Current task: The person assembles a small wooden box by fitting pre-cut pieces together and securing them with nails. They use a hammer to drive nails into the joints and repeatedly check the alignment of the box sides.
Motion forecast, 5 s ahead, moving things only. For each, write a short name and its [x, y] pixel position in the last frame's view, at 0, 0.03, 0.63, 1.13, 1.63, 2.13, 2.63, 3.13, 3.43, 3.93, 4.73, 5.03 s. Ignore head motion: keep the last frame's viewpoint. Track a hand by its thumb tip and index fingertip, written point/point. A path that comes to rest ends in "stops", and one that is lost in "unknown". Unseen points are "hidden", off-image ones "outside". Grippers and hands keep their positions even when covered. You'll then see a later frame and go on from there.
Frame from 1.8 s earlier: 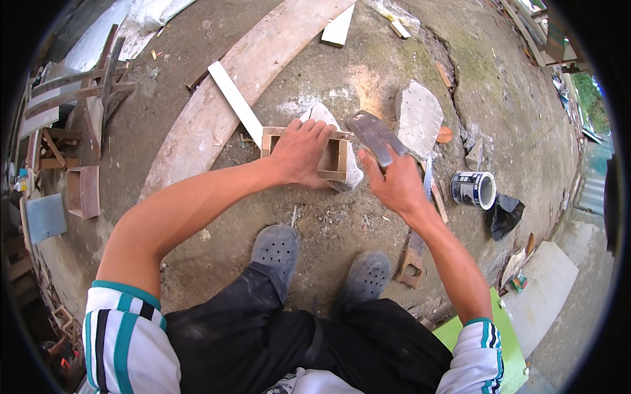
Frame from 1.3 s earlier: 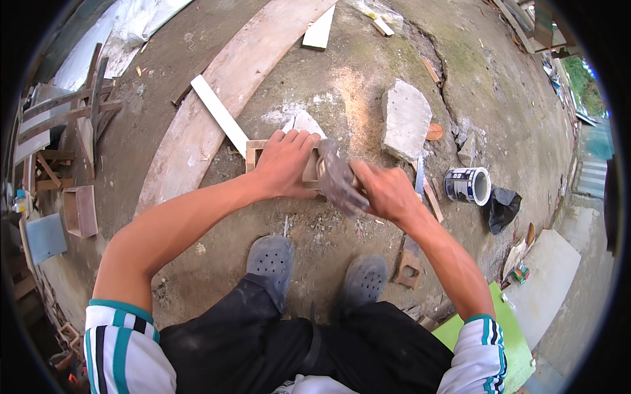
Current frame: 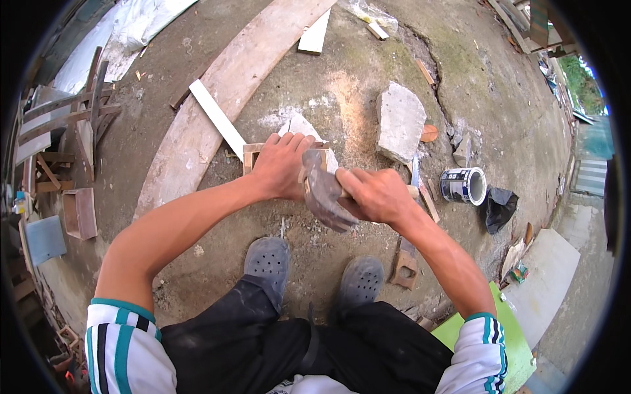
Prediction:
claw hammer with wooden handle: [342, 191] [343, 193] [350, 177] [373, 171] [371, 146] [376, 155] [365, 176] [365, 178] [361, 172] [356, 169] stops
left hand: [311, 191]/[310, 139] [311, 191]/[310, 140] [311, 189]/[312, 138] [318, 183]/[313, 137] [323, 147]/[324, 140] [314, 155]/[314, 137] [319, 158]/[322, 143] [325, 154]/[326, 143] stops
right hand: [340, 192]/[346, 176] [340, 193]/[346, 177] [342, 185]/[350, 169] [357, 176]/[364, 158] [353, 140]/[359, 148] [361, 143]/[363, 159] [352, 164]/[352, 176] [349, 166]/[359, 170] [340, 162]/[352, 153] [334, 159]/[348, 147] stops

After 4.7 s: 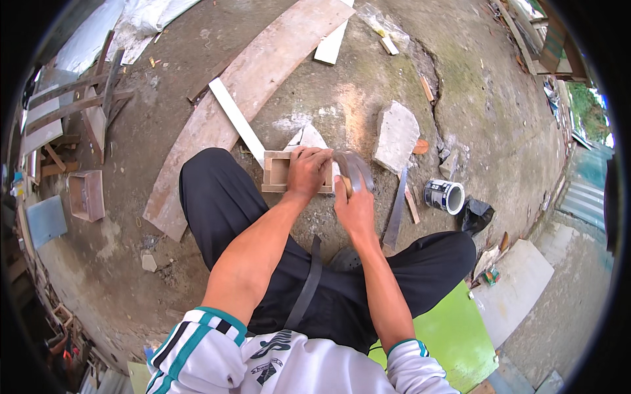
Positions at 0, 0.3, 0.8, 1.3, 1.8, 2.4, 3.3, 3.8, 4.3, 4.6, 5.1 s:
left hand: [330, 161]/[331, 155] [329, 161]/[331, 153] [329, 161]/[331, 155] [337, 179]/[322, 146] [327, 163]/[329, 155] [326, 159]/[328, 156] [326, 162]/[328, 155] [326, 160]/[328, 154] [327, 159]/[328, 152] [319, 152]/[319, 145] [320, 153]/[317, 152]

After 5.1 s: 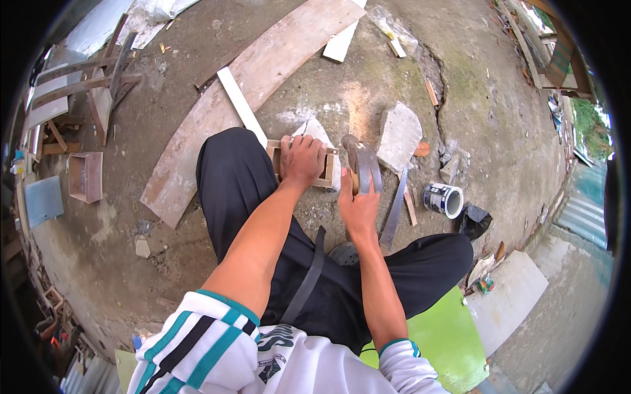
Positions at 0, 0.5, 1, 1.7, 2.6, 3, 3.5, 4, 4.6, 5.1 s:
claw hammer with wooden handle: [360, 177] [349, 179] [355, 173] [347, 192] [369, 176] [358, 179] [359, 174] [364, 173] [351, 174] [361, 174]
right hand: [344, 171]/[351, 161] [340, 173]/[345, 172] [343, 171]/[350, 163] [343, 197]/[350, 184] [353, 172]/[358, 159] [347, 172]/[355, 166] [345, 170]/[353, 160] [346, 168]/[356, 154] [342, 172]/[345, 168] [347, 170]/[351, 165]

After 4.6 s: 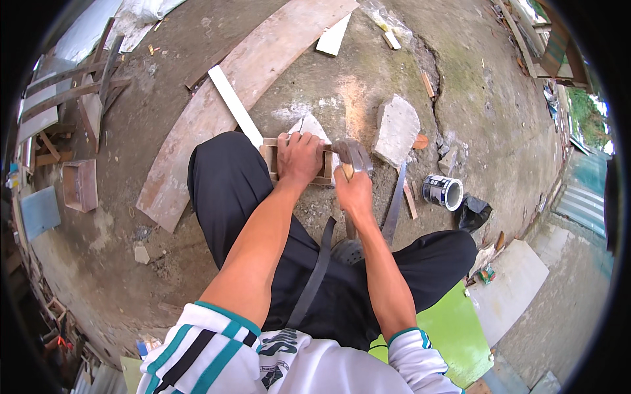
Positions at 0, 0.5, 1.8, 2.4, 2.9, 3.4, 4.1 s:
right hand: [340, 169]/[342, 164] [345, 167]/[348, 162] [344, 173]/[346, 163] [347, 164]/[346, 154] [346, 164]/[349, 159] [343, 164]/[346, 149] [344, 166]/[348, 162]

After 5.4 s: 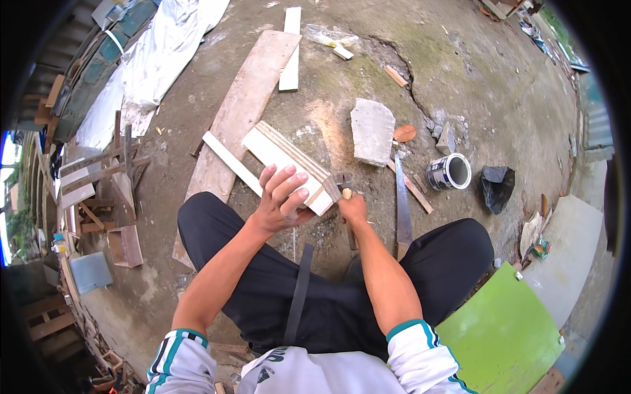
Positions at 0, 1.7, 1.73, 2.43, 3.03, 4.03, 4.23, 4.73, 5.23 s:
claw hammer with wooden handle: [347, 195] [321, 161] [318, 159] [314, 161] [358, 186] [350, 220] stops
small open wooden box: [292, 167] [293, 179] [292, 178] [293, 178] [291, 177] [296, 178] [300, 188] [299, 192] [295, 180]
left hand: [324, 202]/[307, 193] [319, 185]/[299, 150] [319, 185]/[299, 150] [320, 185]/[299, 150] [320, 194]/[294, 149] [325, 170]/[290, 148] [325, 178]/[294, 159] [321, 183]/[294, 164] [328, 190]/[295, 150]
right hand: [337, 197]/[343, 203] [325, 164]/[325, 143] [324, 162]/[324, 139] [321, 159]/[323, 142] [362, 190]/[370, 187] [317, 165]/[324, 157] [324, 171]/[331, 166] [319, 175]/[329, 173] [326, 161]/[330, 169]

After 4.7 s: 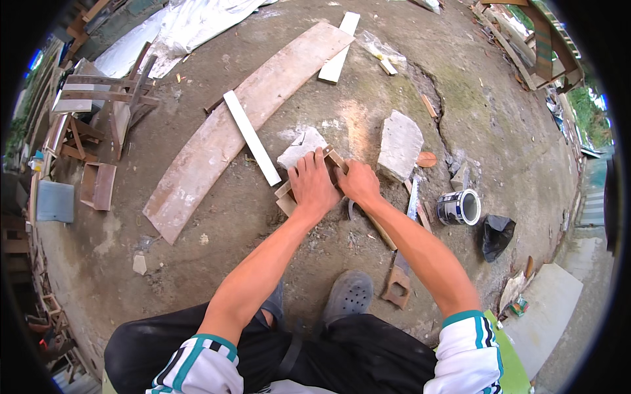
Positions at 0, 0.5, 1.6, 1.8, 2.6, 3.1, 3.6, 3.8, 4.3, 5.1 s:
small open wooden box: [311, 181] [309, 167] [307, 169] [305, 167] [300, 166] [305, 170] [313, 182] [315, 184] stops
left hand: [337, 178]/[316, 149] [341, 189]/[321, 136] [342, 182]/[326, 138] [340, 185]/[327, 136] [308, 135]/[328, 129] [325, 159]/[340, 150] [331, 160]/[335, 148] [330, 159]/[331, 147] [321, 155]/[321, 146] [326, 152]/[328, 143]
right hand: [337, 169]/[347, 172] [348, 158]/[347, 169] [339, 158]/[341, 167] [343, 155]/[340, 165] [332, 163]/[338, 170] [337, 165]/[344, 173] [342, 169]/[351, 171] [341, 166]/[350, 165] [339, 158]/[345, 150] [347, 153]/[344, 153]

